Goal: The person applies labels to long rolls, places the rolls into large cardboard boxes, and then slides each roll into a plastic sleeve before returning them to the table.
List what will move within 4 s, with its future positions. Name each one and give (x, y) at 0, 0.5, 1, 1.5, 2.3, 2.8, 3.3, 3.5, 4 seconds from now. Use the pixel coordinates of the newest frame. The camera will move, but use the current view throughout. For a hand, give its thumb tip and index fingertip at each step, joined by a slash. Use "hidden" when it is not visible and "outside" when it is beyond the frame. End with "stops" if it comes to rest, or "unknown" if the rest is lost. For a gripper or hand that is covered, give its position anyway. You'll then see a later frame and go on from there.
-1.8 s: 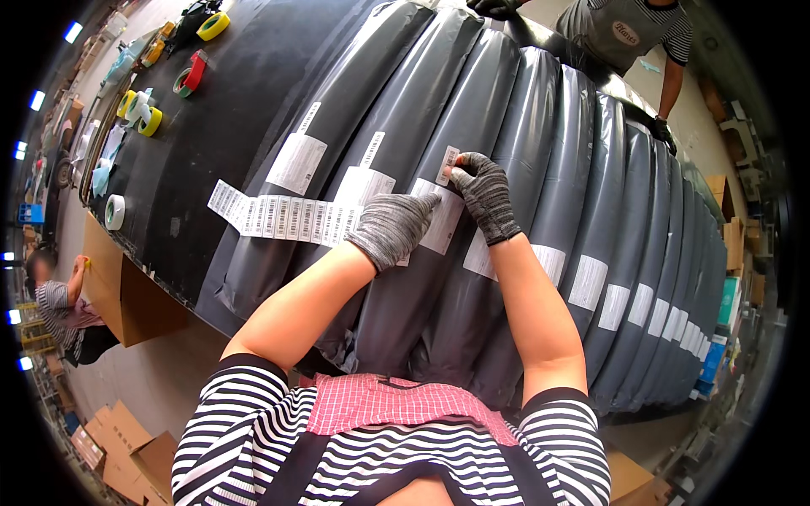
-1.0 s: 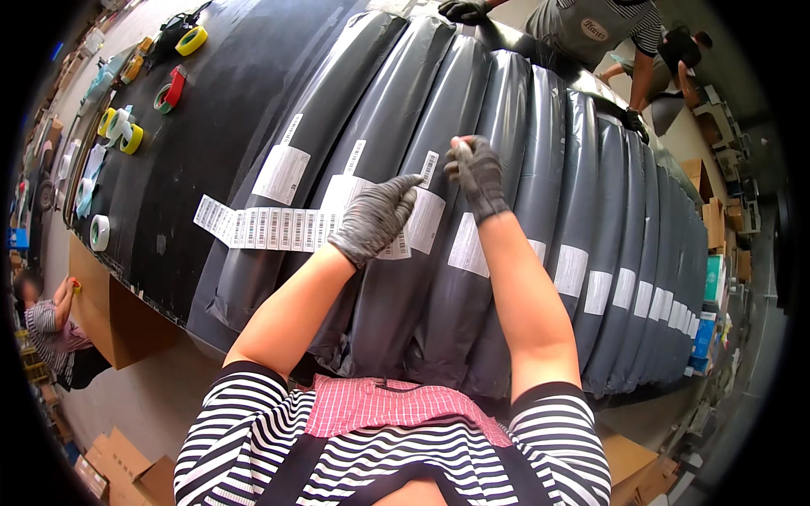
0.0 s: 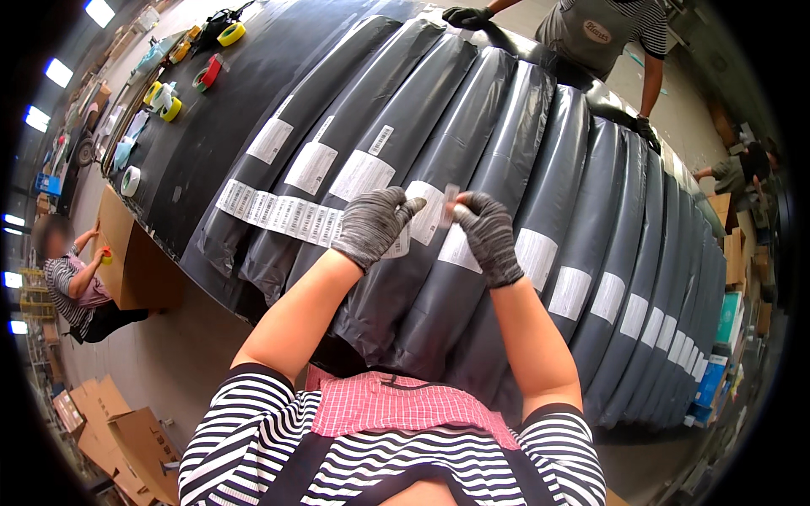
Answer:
strip of barcode labels: (310, 221) (315, 217) (316, 215) (327, 229) (341, 231) (342, 230) (340, 228) (342, 234) (392, 271)
small barcode label: (448, 206) (436, 169) (437, 173) (433, 166) stops
left hand: (420, 204)/(403, 203) (421, 211)/(426, 198) (422, 211)/(431, 188) (455, 217)/(458, 213) (469, 241)/(473, 228) (470, 240)/(476, 224) (461, 240)/(480, 214) (469, 211)/(475, 200) (516, 264)/(510, 262)
right hand: (450, 209)/(452, 202) (436, 174)/(441, 169) (450, 154)/(473, 146) (448, 241)/(447, 234) (482, 202)/(486, 196) (483, 203)/(487, 197) (498, 178)/(521, 173) (505, 192)/(498, 205) (516, 280)/(512, 272)

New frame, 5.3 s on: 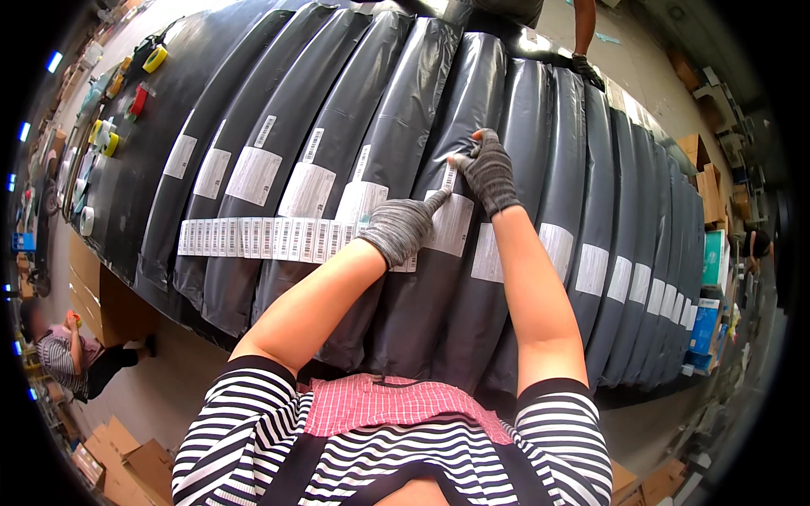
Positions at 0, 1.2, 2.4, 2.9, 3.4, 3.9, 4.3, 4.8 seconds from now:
strip of barcode labels: (294, 239) (350, 258) (339, 252) (441, 338) (494, 371) (456, 313) (444, 287) (438, 285)
small barcode label: hidden hidden hidden hidden hidden (574, 248) (548, 205) (550, 206)
left hand: (425, 223)/(443, 190) (488, 246)/(487, 232) (458, 229)/(472, 201) (553, 290)/(563, 270) (585, 326)/(577, 320) (557, 250)/(539, 245) (545, 246)/(541, 233) (536, 251)/(544, 221)
right hand: (455, 154)/(474, 139) (511, 216)/(513, 207) (516, 223)/(521, 205) (578, 352)/(564, 336) (585, 335)/(576, 323) (574, 251)/(572, 245) (551, 210)/(549, 201) (548, 204)/(557, 188)

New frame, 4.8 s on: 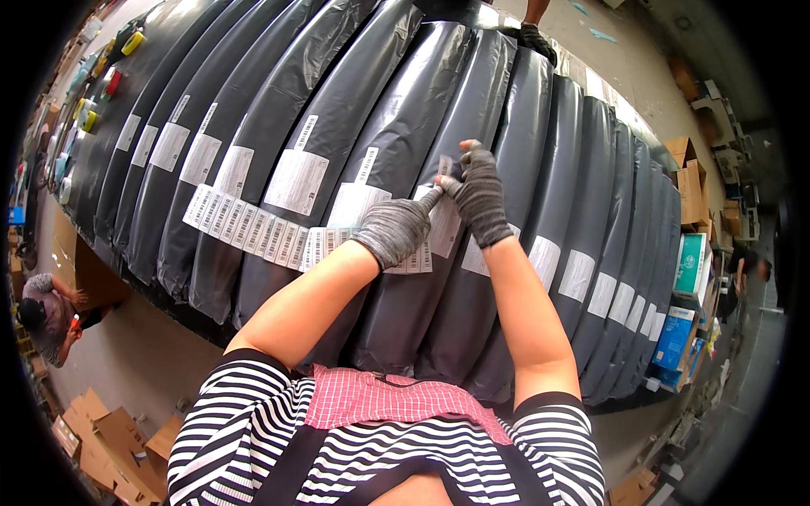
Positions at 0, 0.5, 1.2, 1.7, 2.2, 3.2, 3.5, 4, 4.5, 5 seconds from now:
strip of barcode labels: (301, 247) (313, 247) (377, 289) (369, 252) (394, 249) (444, 277) (450, 259) (445, 251) (451, 247) (523, 316)
small barcode label: hidden hidden (509, 248) (496, 196) (495, 195) (511, 203) stops
small barcode label: hidden hidden hidden hidden hidden hidden (579, 245) (562, 228) stops
left hand: (418, 221)/(437, 189) (444, 206)/(445, 196) (496, 250)/(468, 247) (488, 245)/(484, 228) (480, 246)/(487, 215) (548, 274)/(525, 270) (542, 262)/(537, 247) (531, 261)/(537, 243) (532, 258)/(541, 237) (576, 293)/(568, 284)
right hand: (442, 170)/(459, 153) (447, 238)/(445, 232) (511, 253)/(510, 247) (497, 203)/(499, 193) (496, 193)/(513, 172) (545, 284)/(540, 276) (558, 243)/(559, 233) (546, 226)/(546, 217) (559, 197)/(565, 194) (566, 309)/(558, 297)

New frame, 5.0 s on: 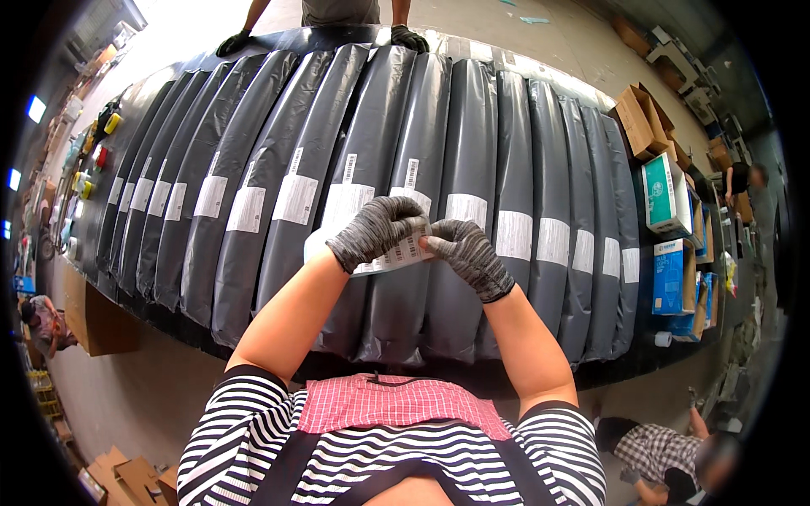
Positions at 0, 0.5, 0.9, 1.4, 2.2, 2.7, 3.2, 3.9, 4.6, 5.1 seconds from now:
strip of barcode labels: (373, 259) (365, 244) (362, 243) (363, 243) (462, 261) (423, 242) (419, 244) (431, 243) (506, 289) (480, 256)
small barcode label: hidden (470, 211) (458, 181) (454, 184) (464, 179) stops
small barcode label: hidden hidden hidden hidden hidden (526, 212) (513, 197) stops
left hand: (424, 222)/(422, 219) (455, 210)/(436, 216) (453, 219)/(454, 209) (447, 221)/(455, 196) (497, 223)/(490, 223) (505, 222)/(494, 217) (500, 235)/(499, 224) (501, 224)/(500, 210) (539, 266)/(523, 265) (543, 240)/(539, 228)
right hand: (422, 243)/(422, 237) (471, 216)/(471, 213) (460, 186)/(460, 180) (457, 188)/(462, 174) (495, 236)/(489, 233) (516, 217)/(515, 212) (506, 202)/(506, 195) (519, 179)/(514, 180) (542, 277)/(537, 273) (559, 218)/(557, 215)

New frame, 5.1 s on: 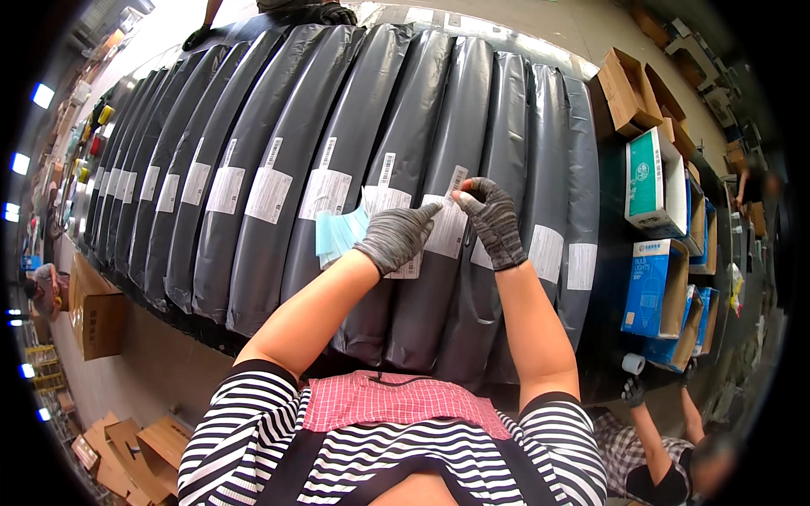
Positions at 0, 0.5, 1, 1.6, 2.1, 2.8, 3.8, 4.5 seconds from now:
strip of barcode labels: (344, 237) (345, 235) (347, 231) (441, 276) (404, 244) (400, 242) (455, 238) (452, 229)
left hand: (431, 221)/(434, 206) (429, 224)/(439, 201) (429, 212)/(437, 194) (478, 242)/(467, 241) (486, 238)/(489, 225) (477, 237)/(488, 216) (533, 247)/(515, 242) (523, 247)/(534, 232)
right hand: (456, 195)/(457, 191) (447, 189)/(450, 181) (464, 154)/(468, 157) (483, 255)/(480, 248) (505, 210)/(506, 202) (493, 198)/(508, 175) (536, 260)/(533, 255) (543, 219)/(544, 210)

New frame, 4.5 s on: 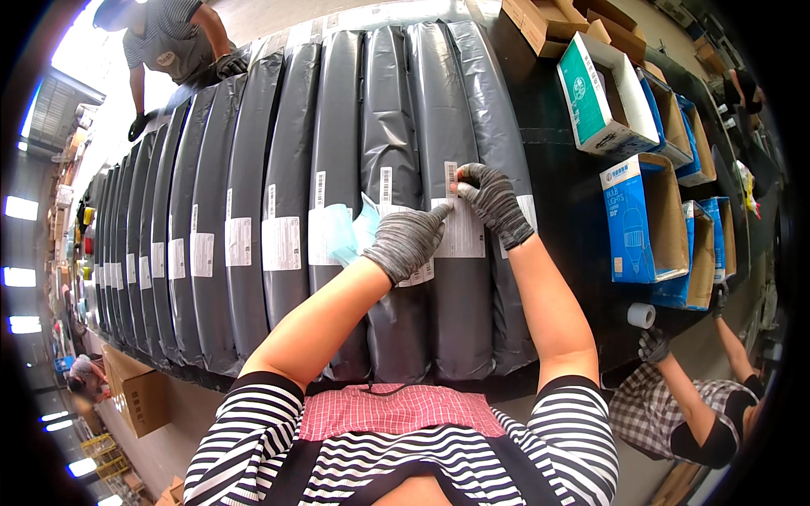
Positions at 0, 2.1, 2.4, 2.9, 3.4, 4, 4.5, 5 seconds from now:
strip of barcode labels: (348, 235) (424, 229) (425, 227) (448, 264) (214, 370) (108, 395) (113, 402) (102, 398)
left hand: (434, 228)/(447, 206) (490, 232)/(507, 207) (485, 228)/(507, 196) (457, 216)/(467, 194) (161, 315)/(172, 285) (101, 398)/(102, 380) (108, 406)/(107, 390) (104, 402)/(106, 396)
right hand: (454, 188)/(455, 178) (507, 187)/(509, 178) (506, 186)/(517, 163) (511, 213)/(519, 183) (225, 402)/(213, 350) (117, 403)/(110, 396) (113, 398)/(104, 399) (106, 401)/(100, 400)

